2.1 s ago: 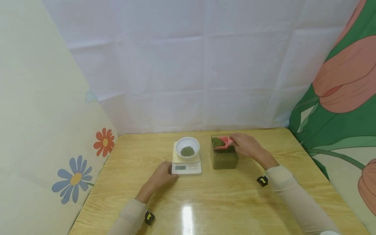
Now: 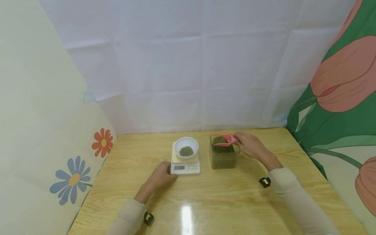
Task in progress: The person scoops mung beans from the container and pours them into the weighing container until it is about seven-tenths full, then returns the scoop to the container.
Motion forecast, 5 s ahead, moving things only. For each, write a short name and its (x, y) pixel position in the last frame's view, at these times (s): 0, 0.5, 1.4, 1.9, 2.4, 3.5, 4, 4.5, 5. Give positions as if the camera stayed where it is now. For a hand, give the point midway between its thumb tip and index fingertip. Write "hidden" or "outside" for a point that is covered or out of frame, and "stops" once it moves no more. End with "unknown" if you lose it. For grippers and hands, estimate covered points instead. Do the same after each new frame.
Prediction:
pink plastic scoop: (223, 140) (224, 140) (223, 138) (221, 137) (217, 136) (207, 137) (204, 137) (202, 138) (199, 138)
right hand: (236, 143) (237, 142) (236, 140) (233, 138) (229, 137) (218, 138) (215, 138) (212, 138) (210, 138)

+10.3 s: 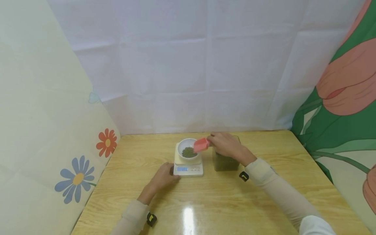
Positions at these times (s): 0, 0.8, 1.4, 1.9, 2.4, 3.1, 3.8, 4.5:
pink plastic scoop: (201, 145) (202, 145) (205, 142) (208, 141) (214, 139) (221, 139) (227, 138) (231, 141)
right hand: (210, 146) (210, 146) (214, 143) (217, 141) (224, 140) (233, 140) (240, 140) (243, 142)

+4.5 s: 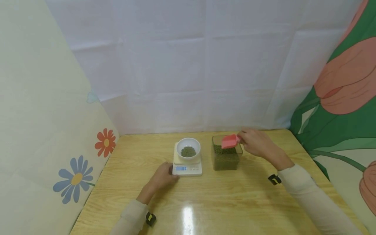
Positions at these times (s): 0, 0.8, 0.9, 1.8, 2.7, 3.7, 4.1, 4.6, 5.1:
pink plastic scoop: (230, 141) (229, 143) (229, 144) (227, 146) (225, 146) stops
right hand: (241, 141) (240, 143) (239, 144) (237, 145) (234, 146) (233, 146) stops

